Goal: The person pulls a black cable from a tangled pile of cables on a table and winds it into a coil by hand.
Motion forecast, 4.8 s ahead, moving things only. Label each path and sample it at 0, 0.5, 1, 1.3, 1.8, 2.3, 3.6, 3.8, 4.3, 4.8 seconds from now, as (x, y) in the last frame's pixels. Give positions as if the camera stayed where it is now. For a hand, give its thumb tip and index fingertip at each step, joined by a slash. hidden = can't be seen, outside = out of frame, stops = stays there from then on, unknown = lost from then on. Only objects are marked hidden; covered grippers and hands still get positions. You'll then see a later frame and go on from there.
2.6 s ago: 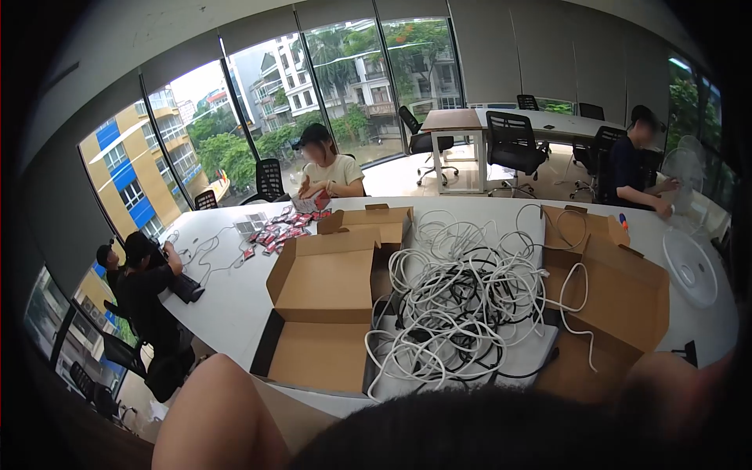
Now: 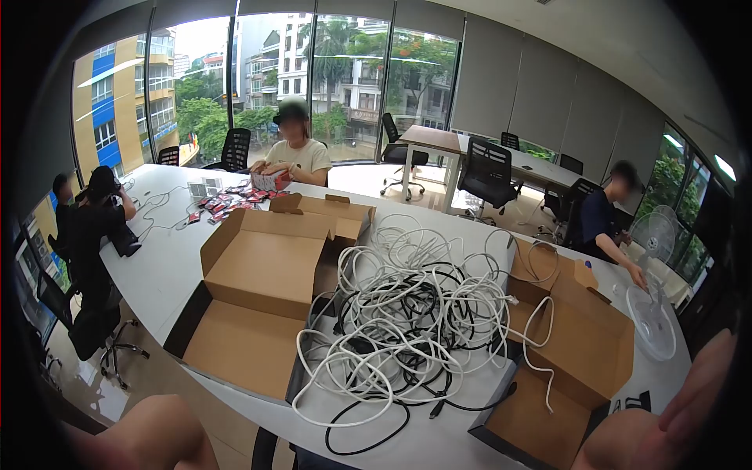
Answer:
thick black power cable: (429, 352) (429, 352) (429, 352) (429, 352) (445, 383) (451, 320) (509, 273) (569, 298) (472, 276) (452, 269)
looped white cable: (347, 370) (347, 370) (347, 370) (347, 370) (347, 370) (360, 351) (355, 350) (353, 365) (353, 394) (353, 394)

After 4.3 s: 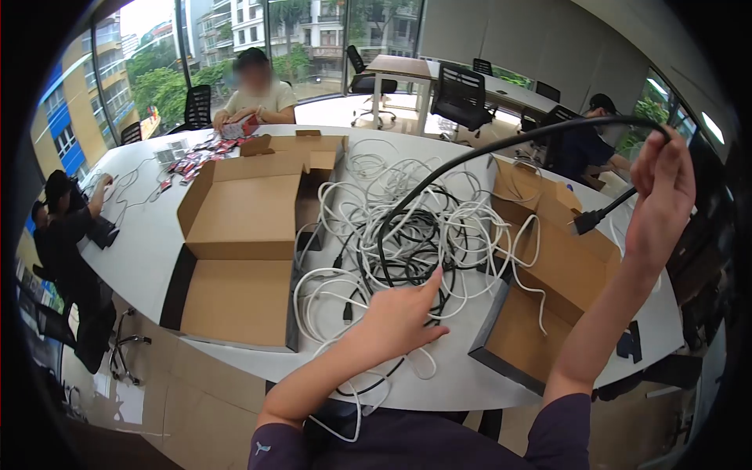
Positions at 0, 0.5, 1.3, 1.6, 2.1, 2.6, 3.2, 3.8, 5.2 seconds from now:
thick black power cable: (482, 153) (437, 181) (415, 179) (372, 176) (366, 192) (430, 196) (543, 239) (550, 231) (401, 191)
left hand: (440, 325)/(434, 273) (399, 333)/(382, 314) (438, 229)/(430, 222) (422, 216)/(412, 209) (390, 204)/(384, 207) (424, 222)/(390, 173) (441, 292)/(449, 266) (447, 292)/(454, 283) (390, 179)/(402, 164)
right hand: (671, 143)/(648, 131) (582, 203)/(570, 201) (453, 253)/(451, 239) (422, 252)/(422, 237) (409, 262)/(414, 251) (448, 222)/(448, 225) (615, 257)/(609, 238) (608, 244)/(605, 233) (454, 235)/(442, 236)

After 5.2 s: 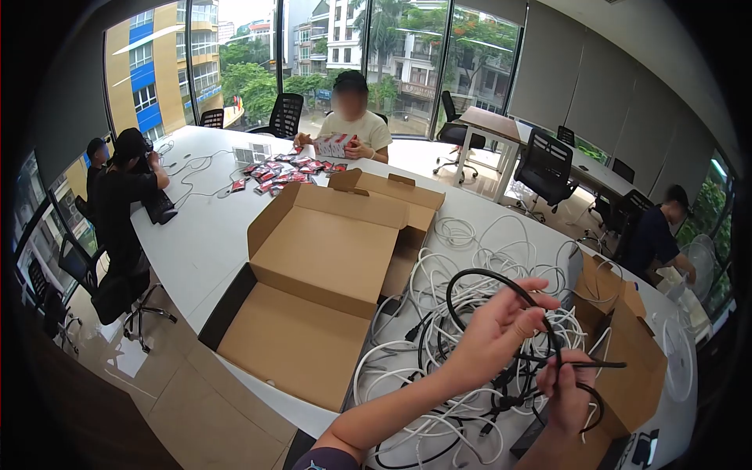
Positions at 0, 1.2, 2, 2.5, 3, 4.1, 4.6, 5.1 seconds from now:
thick black power cable: (546, 329) (562, 354) (577, 363) (593, 379) (591, 351) (538, 339) (503, 300) (545, 317)
left hand: (540, 313)/(544, 288) (525, 298)/(543, 285) (565, 350)/(580, 332) (573, 386)/(558, 407) (561, 336)/(547, 367) (517, 295)/(519, 332) (442, 257)/(450, 291) (509, 300)/(510, 342)
right hand: (566, 368)/(551, 362) (549, 375)/(540, 369) (645, 383)/(646, 367) (626, 351)/(614, 342) (633, 364)/(626, 348) (524, 359)/(538, 317) (532, 455)/(532, 406) (568, 363)/(568, 355)

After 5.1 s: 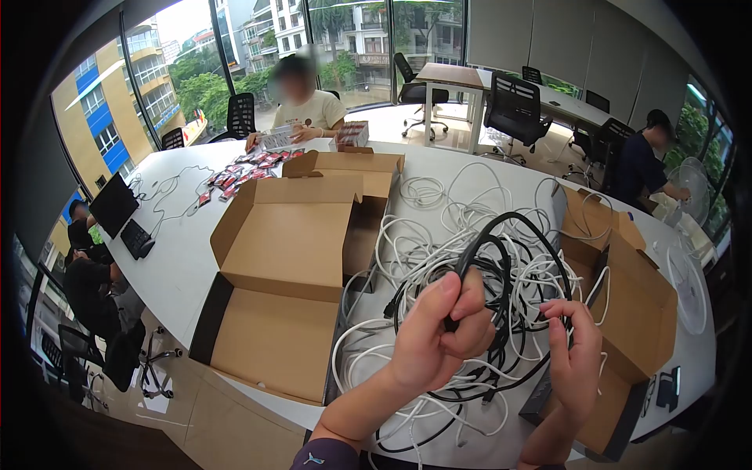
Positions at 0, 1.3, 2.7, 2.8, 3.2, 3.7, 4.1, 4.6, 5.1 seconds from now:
thick black power cable: (505, 276) (482, 275) (500, 289) (487, 272) (573, 361) (533, 315) (447, 257) (435, 230) (418, 239)
left hand: (438, 267)/(453, 318) (497, 308)/(491, 332) (543, 325)/(513, 321) (529, 312)/(495, 310) (572, 390)/(553, 391) (507, 318)/(503, 361) (368, 249)/(411, 289) (369, 208)/(389, 239) (353, 213)/(360, 258)
right hand: (552, 325)/(551, 315) (495, 349)/(483, 336) (529, 391)/(515, 353) (533, 397)/(523, 340) (617, 348)/(610, 324) (551, 302)/(549, 268) (452, 360)/(448, 318) (559, 301)/(561, 265) (504, 350)/(490, 329)

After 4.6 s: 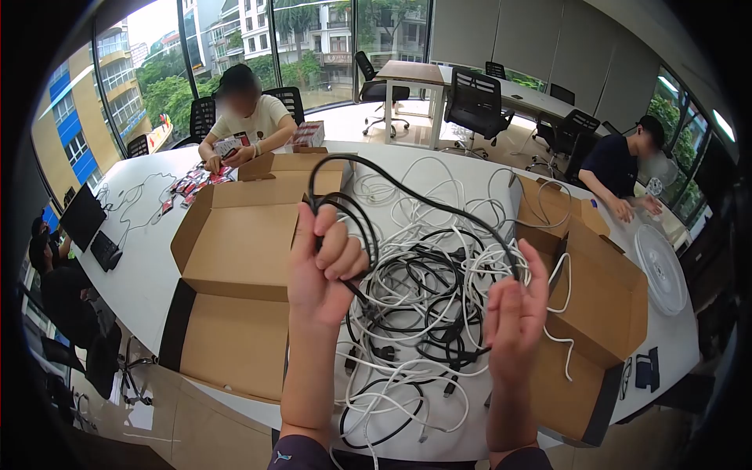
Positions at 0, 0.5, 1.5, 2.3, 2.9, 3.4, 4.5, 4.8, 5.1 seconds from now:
thick black power cable: (358, 223) (342, 233) (338, 233) (465, 288) (463, 291) (423, 252) (400, 250) (434, 271) (468, 291)
left hand: (297, 206)/(314, 234) (278, 212)/(286, 255) (282, 213)/(294, 244) (453, 281)/(445, 321) (426, 256)/(422, 304) (360, 229)/(378, 272) (439, 265)/(430, 260) (466, 281)/(459, 277) (495, 310)/(480, 303)
right hand: (499, 290)/(500, 253) (447, 341)/(431, 321) (508, 305)/(517, 250) (473, 287)/(481, 263) (495, 286)/(486, 299) (467, 294)/(457, 260) (444, 342)/(422, 319) (463, 357)/(443, 345) (488, 362)/(477, 355)

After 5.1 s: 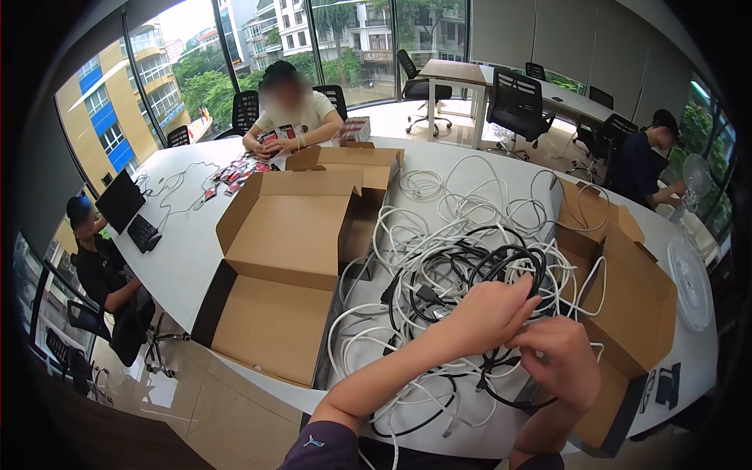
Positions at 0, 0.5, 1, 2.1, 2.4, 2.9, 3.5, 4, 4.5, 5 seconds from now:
thick black power cable: (511, 282) (518, 288) (457, 232) (417, 214) (407, 220) (485, 278) (488, 256) (514, 290) (511, 283) (509, 284)
left hand: (535, 302)/(521, 294) (539, 316)/(523, 306) (485, 262)/(478, 256) (355, 204)/(380, 227) (387, 214)/(407, 234) (521, 344)/(506, 326) (499, 255)/(490, 272) (486, 249)/(476, 299) (486, 241)/(481, 292) (480, 239)/(478, 295)
right hand: (526, 353)/(516, 345) (542, 338)/(547, 333) (574, 301)/(577, 285) (471, 318)/(481, 285) (437, 343)/(442, 307) (502, 367)/(487, 353) (551, 277)/(511, 271) (553, 284)/(535, 253) (549, 281)/(540, 246) (550, 290)/(541, 250)

